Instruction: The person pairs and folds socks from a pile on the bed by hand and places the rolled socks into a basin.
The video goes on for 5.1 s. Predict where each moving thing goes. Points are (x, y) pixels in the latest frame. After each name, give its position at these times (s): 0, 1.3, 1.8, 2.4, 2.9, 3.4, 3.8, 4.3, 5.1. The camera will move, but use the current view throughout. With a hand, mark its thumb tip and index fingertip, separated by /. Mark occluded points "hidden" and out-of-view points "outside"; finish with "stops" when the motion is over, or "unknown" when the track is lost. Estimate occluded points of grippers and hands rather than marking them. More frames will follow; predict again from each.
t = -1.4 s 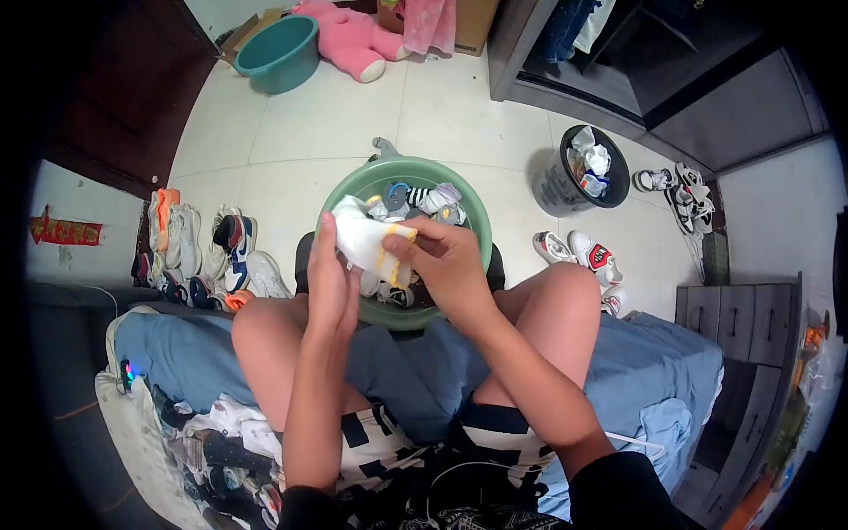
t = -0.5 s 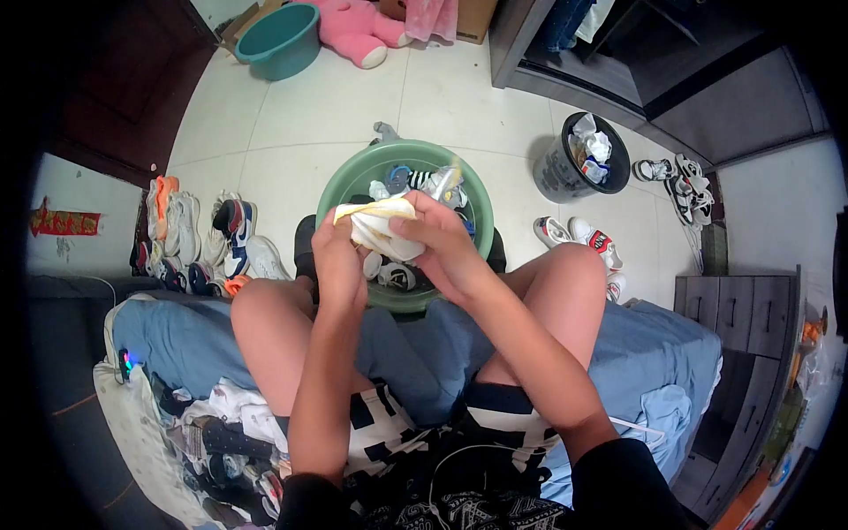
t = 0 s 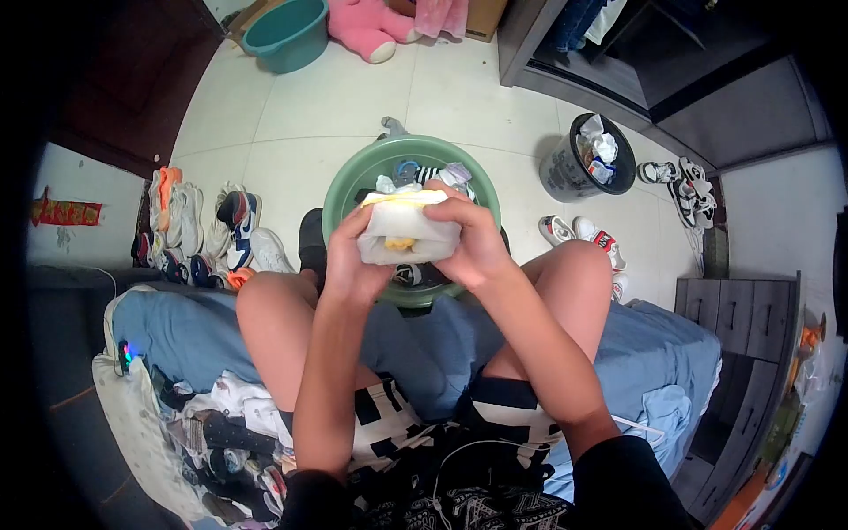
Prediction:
white socks with yellow trim: (408, 228) (372, 225) (377, 226) (417, 237) (408, 214) (407, 208) (404, 206) (416, 232) (392, 220)
left hand: (367, 202)/(390, 192) (357, 208)/(375, 200) (364, 204)/(364, 208) (362, 212)/(354, 223) (319, 211)/(322, 197) (361, 204)/(377, 186) (415, 215)/(408, 193) (391, 210)/(399, 202) (363, 196)/(383, 188)
right hand: (432, 208)/(422, 191) (397, 248)/(386, 236) (405, 248)/(398, 236) (492, 217)/(477, 210) (473, 188)/(465, 180) (449, 194)/(440, 186) (427, 207)/(423, 202) (437, 201)/(432, 203) (417, 216)/(418, 211)

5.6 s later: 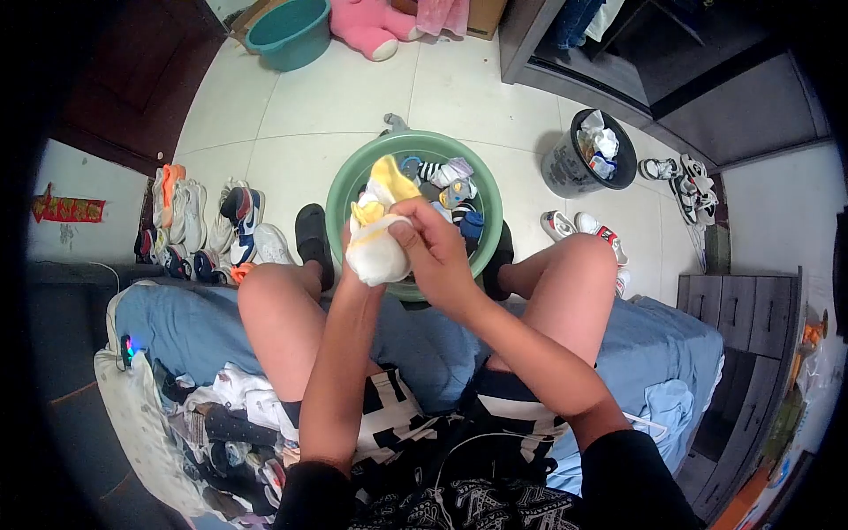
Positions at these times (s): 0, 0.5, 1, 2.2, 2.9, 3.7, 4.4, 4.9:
white socks with yellow trim: (378, 238) (418, 198) (401, 207) (404, 235) (415, 190) (391, 222) (373, 240) (413, 233)
left hand: (368, 209)/(388, 200) (382, 193)/(394, 190) (377, 203)/(379, 188) (355, 184)/(368, 194) (398, 209)/(393, 183) (357, 205)/(366, 196) (345, 193)/(359, 197) (389, 212)/(409, 205)
right hand: (391, 226)/(389, 222) (441, 181)/(434, 177) (421, 185)/(409, 183) (411, 214)/(404, 205) (442, 186)/(441, 174) (424, 203)/(407, 202) (404, 222)/(396, 233) (431, 195)/(423, 200)

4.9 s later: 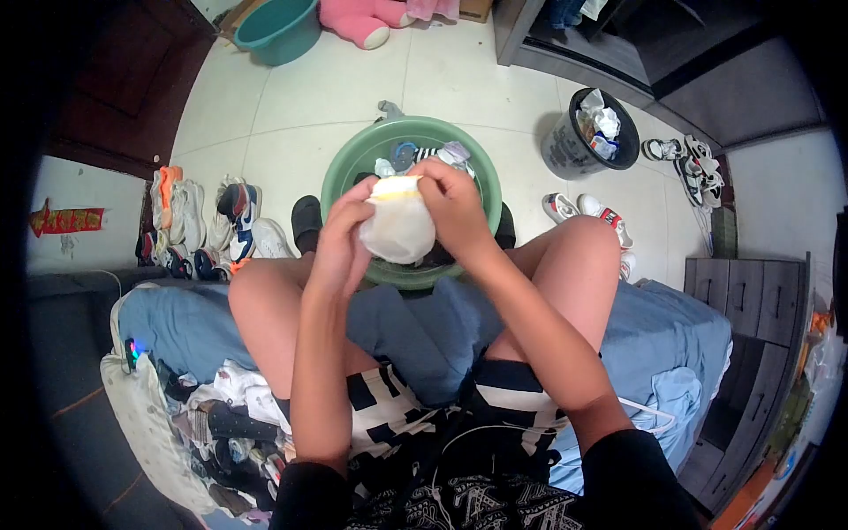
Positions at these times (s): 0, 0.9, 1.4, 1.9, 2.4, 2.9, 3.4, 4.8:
white socks with yellow trim: (396, 221) (427, 177) (376, 209) stops
black socks with striped cuffs: hidden hidden hidden hidden hidden (208, 478) (220, 472) (175, 385)
left hand: (370, 201)/(391, 191) (335, 182)/(339, 191) (380, 203)/(380, 206) (397, 214)/(384, 211) (346, 366)/(341, 355) (264, 475)/(257, 470) (243, 474)/(222, 470) (148, 403)/(176, 372)
right hand: (414, 180)/(407, 186) (420, 185)/(428, 154) (381, 220)/(378, 200) (381, 221)/(374, 204) (372, 204)/(377, 192) (379, 230)/(380, 221) (378, 247)/(378, 235) (307, 282)/(299, 258)

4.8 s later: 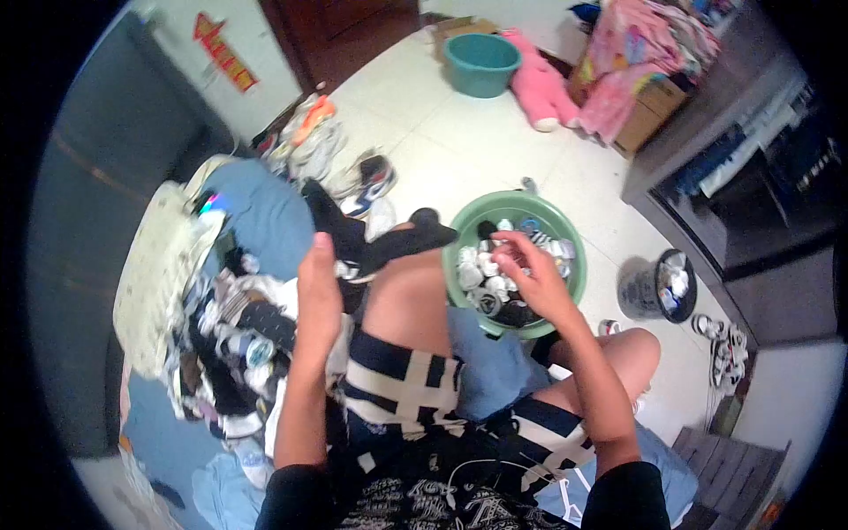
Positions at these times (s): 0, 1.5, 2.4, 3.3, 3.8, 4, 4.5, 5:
black socks with striped cuffs: (364, 241) (586, 228) (573, 214) (568, 231) (569, 214) (562, 208) (573, 240) (568, 224)
left hand: (316, 231)/(346, 237) (523, 205)/(530, 208) (517, 186)/(531, 191) (565, 247)/(552, 230) (529, 189)/(529, 191) (532, 193)/(539, 195) (556, 222)/(559, 220) (537, 199)/(535, 198)
right hand: (501, 258)/(497, 241) (582, 229)/(584, 219) (587, 218)/(583, 212) (571, 231)/(565, 239) (603, 232)/(599, 223) (600, 236)/(593, 231) (582, 239)/(578, 240) (593, 233)/(586, 225)

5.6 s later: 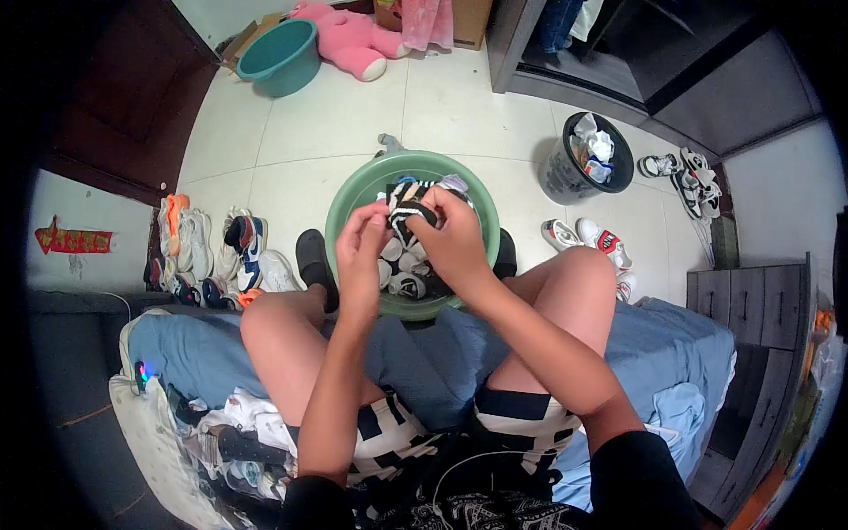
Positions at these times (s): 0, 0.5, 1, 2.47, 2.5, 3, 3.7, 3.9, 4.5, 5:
black socks with striped cuffs: (412, 212) (393, 218) (365, 232) (365, 233) (366, 230) (349, 235) (344, 249) (364, 245) (362, 256) (340, 249)
left hand: (387, 218)/(383, 211) (390, 235)/(379, 196) (327, 230)/(338, 217) (343, 221)/(360, 212) (344, 222)/(362, 212) (324, 221)/(339, 211) (321, 226)/(339, 219) (348, 233)/(361, 217) (340, 236)/(338, 215) (323, 228)/(333, 216)
right hand: (414, 215)/(427, 221) (396, 237)/(416, 237) (388, 252)/(412, 246) (385, 255)/(374, 233) (385, 255)/(375, 232) (380, 261)/(373, 226) (371, 274)/(360, 231) (389, 260)/(373, 225) (382, 273)/(355, 244) (346, 369)/(353, 378)

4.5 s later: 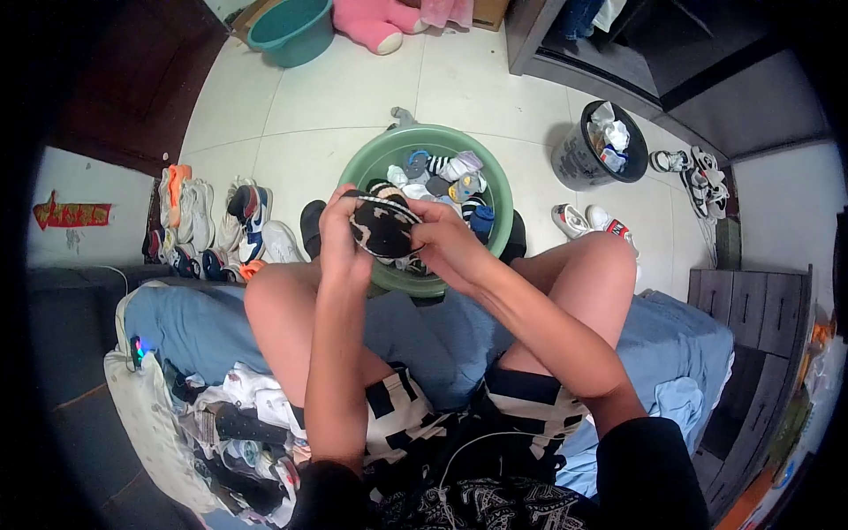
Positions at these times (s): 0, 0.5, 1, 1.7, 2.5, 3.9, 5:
black socks with striped cuffs: (384, 224) (359, 216) (369, 214) (401, 211) (387, 219) (392, 207) (417, 159)
left hand: (360, 202)/(358, 180) (343, 193)/(353, 182) (353, 189)/(349, 179) (371, 198)/(369, 177) (370, 195)/(367, 178) (364, 174)/(351, 171) (339, 196)/(339, 187)
right hand: (407, 242)/(378, 210) (367, 344)/(374, 354) (408, 214)/(398, 196) (386, 238)/(397, 187) (386, 228)/(382, 190) (402, 239)/(391, 183) (414, 158)/(428, 148)

